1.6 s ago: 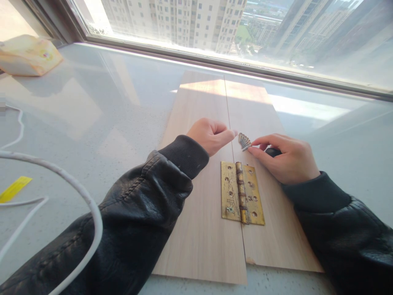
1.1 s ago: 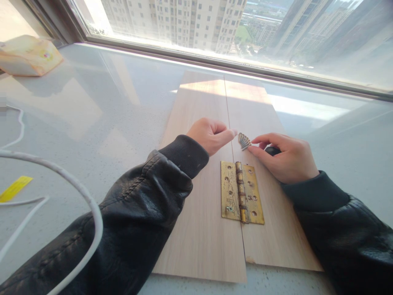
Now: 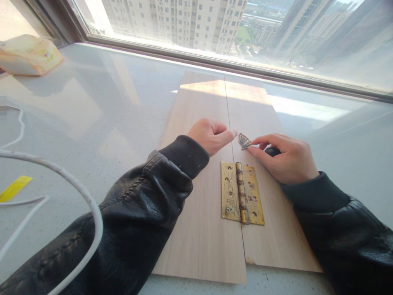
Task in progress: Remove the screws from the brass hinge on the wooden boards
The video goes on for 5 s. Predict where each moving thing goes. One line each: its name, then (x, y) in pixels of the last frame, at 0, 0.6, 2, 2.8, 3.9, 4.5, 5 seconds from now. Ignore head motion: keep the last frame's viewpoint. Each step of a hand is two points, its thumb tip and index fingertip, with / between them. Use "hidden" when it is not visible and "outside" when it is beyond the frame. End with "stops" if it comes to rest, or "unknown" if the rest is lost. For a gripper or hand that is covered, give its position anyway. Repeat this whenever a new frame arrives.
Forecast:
black-handled screwdriver: (272, 152) (273, 151) (273, 151) (273, 150) (297, 143) (288, 212) (285, 213)
right hand: (251, 147)/(252, 145) (251, 147)/(256, 144) (252, 147)/(252, 147) (254, 147)/(255, 144) (286, 149)/(280, 137) (293, 216)/(296, 241) (332, 232)/(287, 238)

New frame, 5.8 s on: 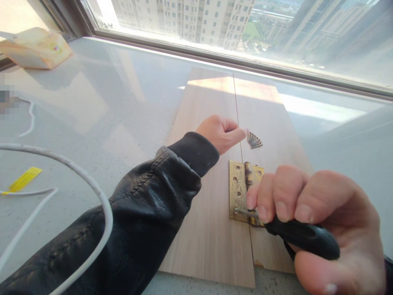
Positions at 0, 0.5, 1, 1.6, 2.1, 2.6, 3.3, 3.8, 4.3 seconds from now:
black-handled screwdriver: (290, 231) (295, 230) (299, 243) (306, 264) (292, 237) (313, 241) (288, 229) (302, 260) (300, 220)
right hand: (314, 281)/(308, 221) outside/(299, 217) unknown

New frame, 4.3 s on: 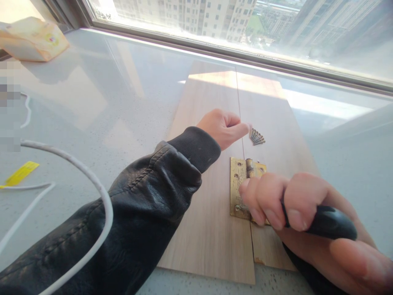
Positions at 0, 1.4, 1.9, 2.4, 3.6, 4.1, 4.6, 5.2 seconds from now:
black-handled screwdriver: (307, 218) (299, 214) (298, 226) (297, 239) (295, 228) (297, 224) stops

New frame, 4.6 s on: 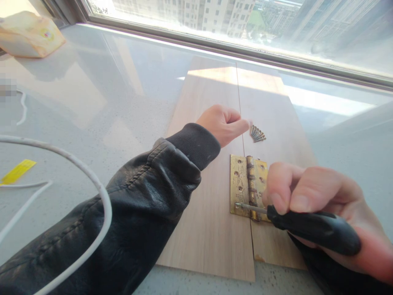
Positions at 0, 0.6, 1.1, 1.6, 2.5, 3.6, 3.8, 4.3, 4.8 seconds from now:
black-handled screwdriver: (300, 222) (300, 223) (295, 219) (294, 218) (290, 201) (235, 156) (235, 156) (237, 132) (230, 118)
left hand: (250, 121)/(230, 132) (250, 121)/(230, 133) (250, 121)/(229, 133) (250, 121)/(231, 134) (250, 121)/(231, 133) (249, 121)/(231, 135) (251, 122)/(230, 134) (234, 134)/(240, 123) (230, 122)/(232, 120)

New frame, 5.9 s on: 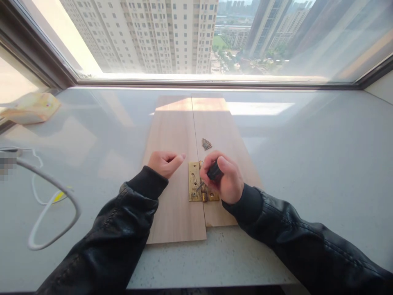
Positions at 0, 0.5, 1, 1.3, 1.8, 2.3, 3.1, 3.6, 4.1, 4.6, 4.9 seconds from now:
black-handled screwdriver: (212, 175) (200, 190) (190, 194) (190, 192) (191, 194) (189, 198) (191, 196) (186, 192) (185, 193) (190, 192) (187, 196)
right hand: (219, 157)/(206, 167) (213, 179)/(202, 188) (198, 202)/(201, 186) (211, 187)/(190, 187) (203, 202)/(196, 186) (202, 215)/(188, 194) (199, 212)/(196, 190) (212, 188)/(191, 178) (200, 200)/(193, 176) (195, 201)/(193, 185) (203, 204)/(196, 186)

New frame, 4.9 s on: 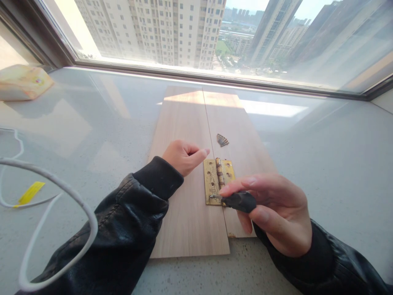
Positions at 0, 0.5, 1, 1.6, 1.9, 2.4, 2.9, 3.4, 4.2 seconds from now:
right hand: (252, 213)/(248, 186) (242, 219)/(255, 191) (272, 229)/(255, 204) (251, 216)/(245, 202) (240, 226)/(244, 203) (242, 216)/(246, 206) (240, 223)/(248, 200) (241, 225)/(245, 206) (265, 218)/(251, 204)

